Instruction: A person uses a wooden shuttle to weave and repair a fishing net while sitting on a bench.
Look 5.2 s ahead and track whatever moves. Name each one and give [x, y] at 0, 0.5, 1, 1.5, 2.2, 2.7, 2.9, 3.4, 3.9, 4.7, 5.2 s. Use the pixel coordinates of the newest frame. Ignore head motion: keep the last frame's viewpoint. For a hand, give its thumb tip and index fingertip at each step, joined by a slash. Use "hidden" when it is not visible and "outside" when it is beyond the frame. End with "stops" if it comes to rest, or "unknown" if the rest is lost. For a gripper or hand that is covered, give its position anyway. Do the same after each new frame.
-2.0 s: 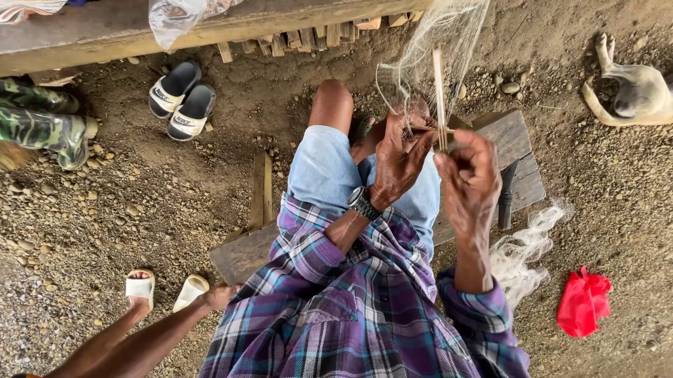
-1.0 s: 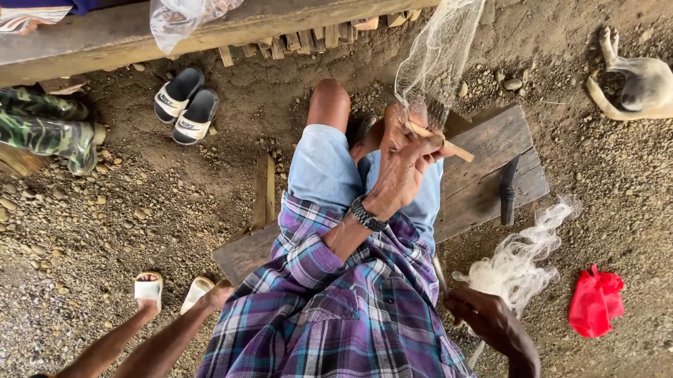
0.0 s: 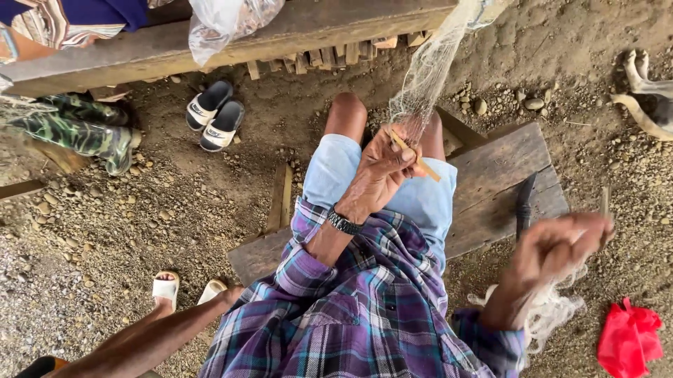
long wooden netting shuttle with white line: [606, 208] [441, 101] [458, 92] [485, 90] [433, 160] [454, 267] [442, 264] [427, 275] [435, 270] [459, 262] [616, 252]
short flat wooden gauge stick: [414, 155] [396, 142] [398, 139] [403, 142] [385, 124] [411, 133] [416, 138] [438, 148] [461, 155] [486, 195] [443, 176]
white mesh fishing net: [433, 65] [419, 53] [420, 53] [420, 57] [412, 51] [423, 64] [429, 69] [447, 74] [471, 75] [503, 100] [450, 88]
left hand: [412, 155]/[404, 140] [395, 133]/[389, 116] [407, 129]/[393, 120] [407, 141]/[403, 133] [395, 128]/[383, 119] [414, 132]/[401, 129] [415, 137]/[413, 133] [422, 141]/[434, 144] [457, 155]/[429, 113] [484, 202]/[465, 180] [446, 178]/[424, 166]
right hand: [591, 228]/[611, 240] [441, 115]/[428, 119] [440, 109]/[433, 111] [447, 111]/[445, 111] [459, 195]/[463, 185] [455, 296]/[454, 293] [446, 292]/[442, 293] [433, 306]/[430, 304] [435, 301]/[434, 303] [454, 288]/[450, 290] [547, 244]/[547, 216]

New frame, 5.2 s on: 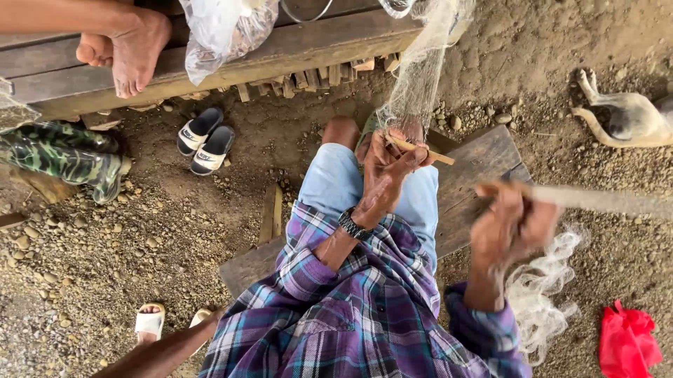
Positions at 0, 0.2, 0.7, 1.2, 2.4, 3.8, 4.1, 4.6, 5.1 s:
long wooden netting shuttle with white line: [573, 197] [465, 112] [432, 91] [443, 98] [424, 177] hidden hidden [526, 269] [478, 102]
short flat wooden gauge stick: [421, 150] [401, 143] [377, 132] [384, 132] [407, 132] [444, 144] [451, 162] [434, 144] [421, 144]
white mesh fishing net: [419, 71] [406, 63] [388, 51] [400, 47] [408, 58] [448, 68] [451, 80] [432, 68] [422, 63]
left hand: [423, 151]/[403, 144] [407, 140]/[385, 132] [394, 124]/[359, 100] [388, 129]/[352, 102] [390, 135]/[387, 126] [437, 147]/[435, 138] [441, 166]/[433, 152] [434, 147]/[409, 110] [425, 143]/[403, 115]
right hand: [515, 198]/[514, 179] [449, 125]/[447, 121] [407, 110]/[411, 113] [424, 107]/[422, 111] [428, 215]/[432, 203] [439, 281]/[437, 282] [440, 275]/[440, 275] [514, 238]/[520, 235] [464, 118]/[467, 119]

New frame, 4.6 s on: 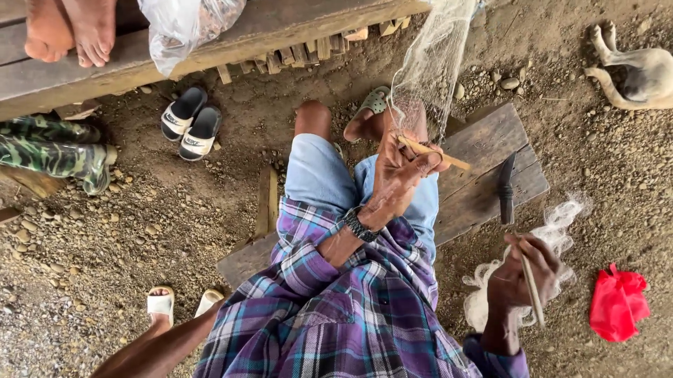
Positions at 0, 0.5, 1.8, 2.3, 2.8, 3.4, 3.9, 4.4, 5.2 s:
long wooden netting shuttle with white line: [530, 281] [486, 107] [415, 91] [428, 127] [438, 241] [444, 262] [451, 246] [545, 211] [472, 90]
short flat wooden gauge stick: [434, 153] [420, 151] [397, 133] [411, 135] [413, 135] [435, 159] [407, 152] [398, 147] [390, 147]
white mesh fishing net: [433, 65] [421, 57] [407, 47] [414, 44] [405, 54] [434, 67] [412, 59] [400, 53] [390, 59]
left hand: [434, 159]/[406, 113] [425, 152]/[400, 115] [415, 133]/[395, 120] [410, 134]/[388, 116] [402, 148]/[383, 116] [433, 164]/[416, 147] [406, 154]/[393, 130] [391, 145]/[386, 123] [387, 144]/[378, 125]
right hand: [518, 248]/[525, 243] [469, 125]/[472, 124] [425, 144]/[430, 129] [430, 180]/[439, 156] [437, 277]/[439, 269] [449, 279]/[445, 278] [464, 256]/[461, 251] [547, 234]/[548, 231] [435, 112]/[437, 108]

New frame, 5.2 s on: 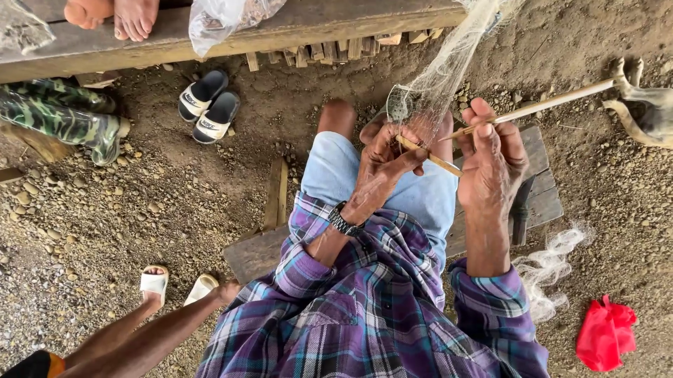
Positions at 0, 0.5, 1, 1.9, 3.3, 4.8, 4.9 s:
long wooden netting shuttle with white line: [526, 110] [451, 92] [479, 178] [424, 260] [449, 247] [534, 114] [518, 114]
short flat wooden gauge stick: [429, 156] [424, 148] [426, 141] [453, 150] [486, 175] [442, 151] [443, 151]
white mesh fishing net: [444, 68] [441, 63] [438, 64] [468, 71] [499, 82] [456, 63] [456, 63]
left hand: [427, 153]/[419, 132] [427, 143]/[418, 128] [427, 137]/[408, 134] [441, 144]/[436, 144] [486, 179]/[470, 165] [440, 152]/[427, 141] [440, 151]/[427, 136]
right hand: [484, 127]/[484, 124] [446, 132]/[450, 129] [504, 206]/[504, 200] [435, 281]/[435, 277] [458, 267]/[454, 271] [487, 137]/[494, 131] [482, 134]/[484, 129]

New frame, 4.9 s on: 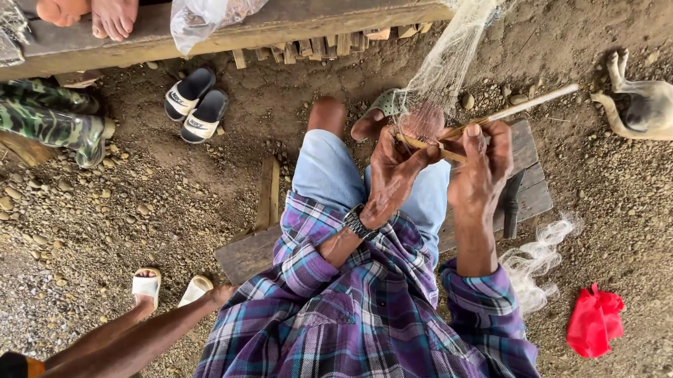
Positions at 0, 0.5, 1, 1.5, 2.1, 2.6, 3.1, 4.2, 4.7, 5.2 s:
long wooden netting shuttle with white line: [508, 111] [446, 96] [444, 160] [442, 254] [445, 257] [452, 235] hidden [473, 117] [468, 109] [449, 101]
short flat wooden gauge stick: [434, 150] [423, 148] [434, 145] [464, 167] [475, 174] [475, 177] [458, 166] [443, 162] [444, 159] [430, 148]
white mesh fishing net: [446, 61] [450, 57] [452, 61] [474, 74] [490, 80] [490, 79] [465, 70] [450, 67] [451, 65] [450, 60]
left hand: [431, 150]/[418, 135] [432, 155]/[416, 141] [439, 147]/[422, 130] [464, 165]/[449, 142] [464, 168]/[456, 162] [470, 183]/[459, 163] [451, 172]/[445, 145] [453, 160]/[431, 132] [454, 165]/[435, 140] [444, 153]/[431, 143]
right hand: [473, 132]/[474, 127] [448, 144]/[448, 139] [446, 203]/[452, 193] [442, 273]/[441, 275] [442, 273]/[441, 274] [438, 257]/[441, 256] [523, 227]/[531, 218] [470, 127]/[471, 125] [466, 133]/[466, 128] [441, 159]/[451, 143]

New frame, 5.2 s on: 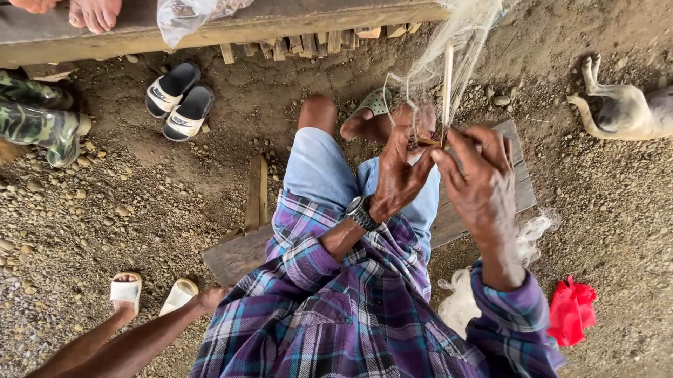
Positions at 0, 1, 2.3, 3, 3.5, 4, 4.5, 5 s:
long wooden netting shuttle with white line: [447, 97] [456, 246] [551, 110] [417, 105] [425, 242] [389, 246] [392, 237] [542, 254]
short flat wooden gauge stick: [429, 143] [438, 145] [424, 160] [421, 146] [416, 136] [433, 145] [456, 164] [441, 158]
white mesh fishing net: [450, 55] [442, 63] [453, 60] [443, 60] [424, 63] [448, 73] [468, 73] [455, 68]
left hand: [443, 148]/[430, 137] [440, 146]/[423, 138] [427, 163]/[416, 146] [429, 147]/[412, 135] [418, 139]/[404, 132] [421, 148]/[419, 144] [455, 169]/[435, 159] [442, 164]/[428, 129]
right hand: [439, 154]/[448, 138] [447, 280]/[445, 275] [506, 131]/[504, 119] [442, 144]/[448, 130] [431, 272]/[430, 268] [405, 275]/[405, 269] [407, 259]/[410, 258] [505, 225]/[515, 223]

